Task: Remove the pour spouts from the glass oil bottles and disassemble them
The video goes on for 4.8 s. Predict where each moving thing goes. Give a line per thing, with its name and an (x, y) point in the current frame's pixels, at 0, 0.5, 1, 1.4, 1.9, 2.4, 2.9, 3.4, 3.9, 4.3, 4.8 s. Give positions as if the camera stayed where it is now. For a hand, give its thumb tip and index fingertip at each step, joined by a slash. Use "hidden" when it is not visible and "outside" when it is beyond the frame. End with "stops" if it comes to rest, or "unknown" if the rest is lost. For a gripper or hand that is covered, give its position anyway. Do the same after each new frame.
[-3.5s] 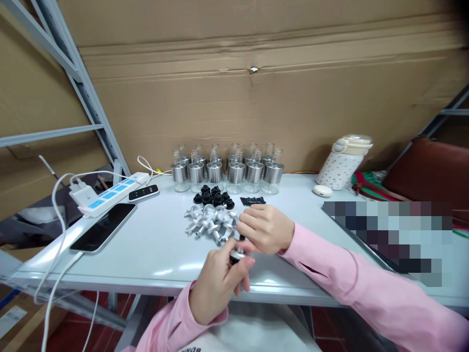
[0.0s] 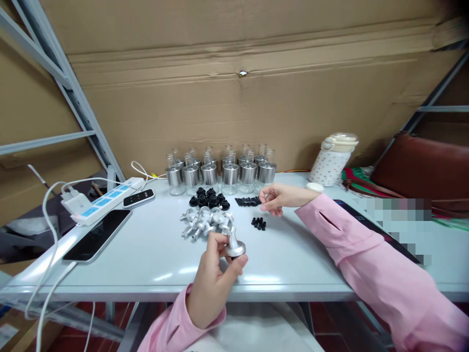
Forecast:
small black nozzle tip: (260, 203) (259, 215) (258, 219) hidden hidden hidden hidden hidden hidden hidden hidden
right hand: (260, 212)/(265, 206) (255, 215)/(261, 215) (251, 216)/(259, 220) (249, 215)/(253, 222) (257, 236)/(249, 228) (251, 230)/(253, 230) (271, 239)/(255, 228) (270, 233)/(256, 226) (270, 232)/(255, 224) (273, 232)/(255, 219) (272, 231)/(256, 220)

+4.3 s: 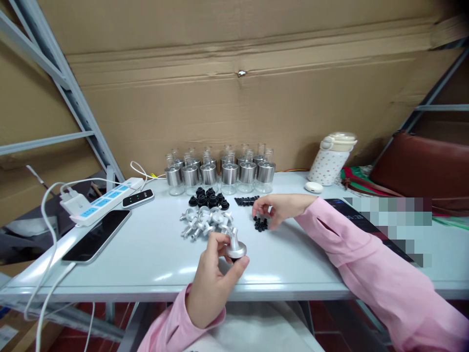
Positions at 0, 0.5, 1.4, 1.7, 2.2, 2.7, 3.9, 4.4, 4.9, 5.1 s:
silver pour spout: (236, 247) (236, 247) (236, 247) (236, 247) (226, 236) (232, 212) (214, 229) (150, 229) (198, 232) (198, 232)
black ribbed stopper: (235, 259) (235, 259) (235, 259) (235, 259) hidden hidden (224, 227) (263, 190) (233, 195) (227, 198)
left hand: (243, 256)/(231, 250) (242, 257)/(231, 250) (243, 256)/(231, 250) (243, 256)/(231, 249) (231, 244)/(225, 227) (224, 242)/(207, 212) (203, 228)/(202, 256) (154, 225)/(159, 252) (203, 231)/(205, 236) (204, 232)/(204, 231)
right hand: (272, 231)/(254, 219) (272, 231)/(256, 219) (269, 234)/(254, 223) (268, 232)/(255, 220) (234, 250)/(227, 247) (233, 204)/(244, 217) (218, 219)/(236, 246) (253, 190)/(239, 193) (235, 195)/(229, 194) (231, 198)/(226, 197)

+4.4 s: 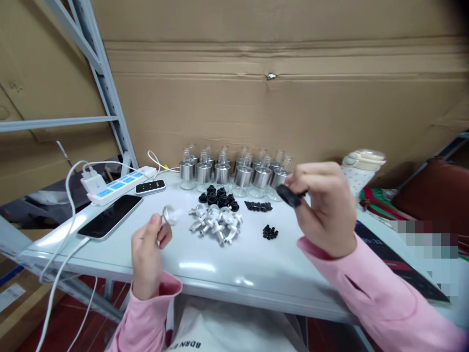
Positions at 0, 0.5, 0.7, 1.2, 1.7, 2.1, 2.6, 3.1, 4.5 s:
silver pour spout: (166, 217) (209, 227) (208, 227) (208, 227) (205, 231) hidden hidden hidden hidden
black ribbed stopper: (289, 196) (244, 197) (237, 198) (235, 200) (234, 201) hidden hidden hidden hidden
left hand: (170, 214)/(171, 240) (215, 227)/(214, 232) (215, 228)/(215, 228) (209, 231)/(213, 229) (197, 230)/(205, 224) (194, 234)/(200, 210) (198, 236)/(206, 211) (193, 235)/(205, 209) (202, 231)/(212, 228)
right hand: (277, 195)/(264, 196) (247, 197)/(241, 195) (242, 200)/(237, 198) (239, 203)/(232, 197) (240, 200)/(233, 196) (226, 244)/(221, 204) (224, 242)/(219, 212) (224, 236)/(223, 203) (237, 211)/(233, 211)

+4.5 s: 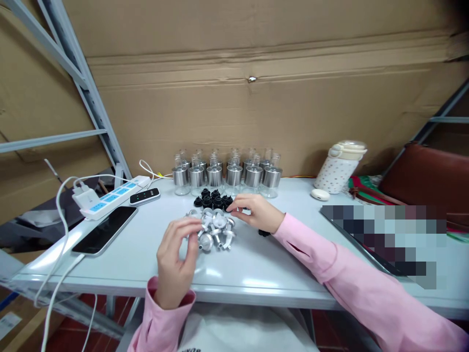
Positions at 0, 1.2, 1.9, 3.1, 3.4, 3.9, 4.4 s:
silver pour spout: hidden hidden (227, 217) (236, 212) (235, 215) (236, 215) (236, 219)
left hand: (196, 236)/(205, 232) (221, 244)/(230, 236) (229, 247)/(234, 231) (230, 247)/(237, 227) (233, 252)/(241, 229) (233, 250)/(239, 225) (232, 250)/(237, 229)
right hand: (231, 212)/(227, 213) (220, 222)/(215, 220) (225, 210)/(223, 213) (234, 199)/(234, 206) (233, 202)/(233, 207) (234, 195)/(233, 207) (237, 215)/(236, 214)

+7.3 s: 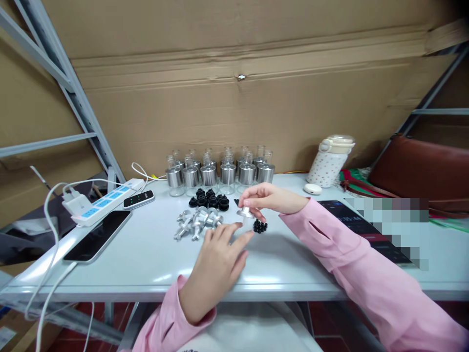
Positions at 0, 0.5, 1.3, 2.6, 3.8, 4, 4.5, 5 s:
silver pour spout: (246, 218) (246, 215) (240, 213) (238, 209) stops
left hand: (243, 249)/(255, 234) (249, 228)/(248, 209) (241, 226)/(244, 217) (239, 222)/(241, 213) (240, 224)/(242, 215) (240, 224)/(242, 214) stops
right hand: (242, 205)/(241, 210) (247, 207)/(248, 211) (254, 217)/(257, 217) (246, 199)/(241, 197) (244, 201)/(245, 200) (244, 196)/(235, 202) (243, 196)/(234, 206) (239, 195)/(234, 204)

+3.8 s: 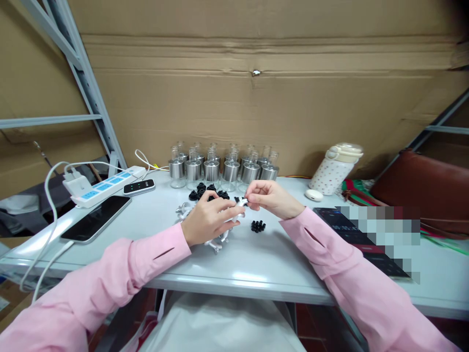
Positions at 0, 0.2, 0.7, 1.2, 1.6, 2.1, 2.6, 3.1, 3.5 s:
silver pour spout: (240, 207) (240, 205) (241, 205) (242, 205) (246, 190) (242, 186) (244, 181) (239, 193) (236, 196)
black ribbed stopper: hidden hidden hidden hidden hidden (202, 191) (203, 188) (224, 198) (224, 200)
left hand: (240, 221)/(243, 212) (240, 221)/(243, 211) (241, 223)/(245, 211) (240, 222)/(247, 210) (205, 180)/(209, 171) (204, 195)/(206, 188) (206, 190)/(207, 185) (222, 203)/(220, 200) (226, 210)/(224, 195)
right hand: (248, 198)/(248, 198) (248, 194)/(237, 199) (247, 193)/(236, 203) (243, 192)/(236, 201) (252, 183)/(247, 184) (250, 182)/(245, 182) (252, 179)/(246, 178) (246, 187)/(240, 187) (244, 191)/(239, 191)

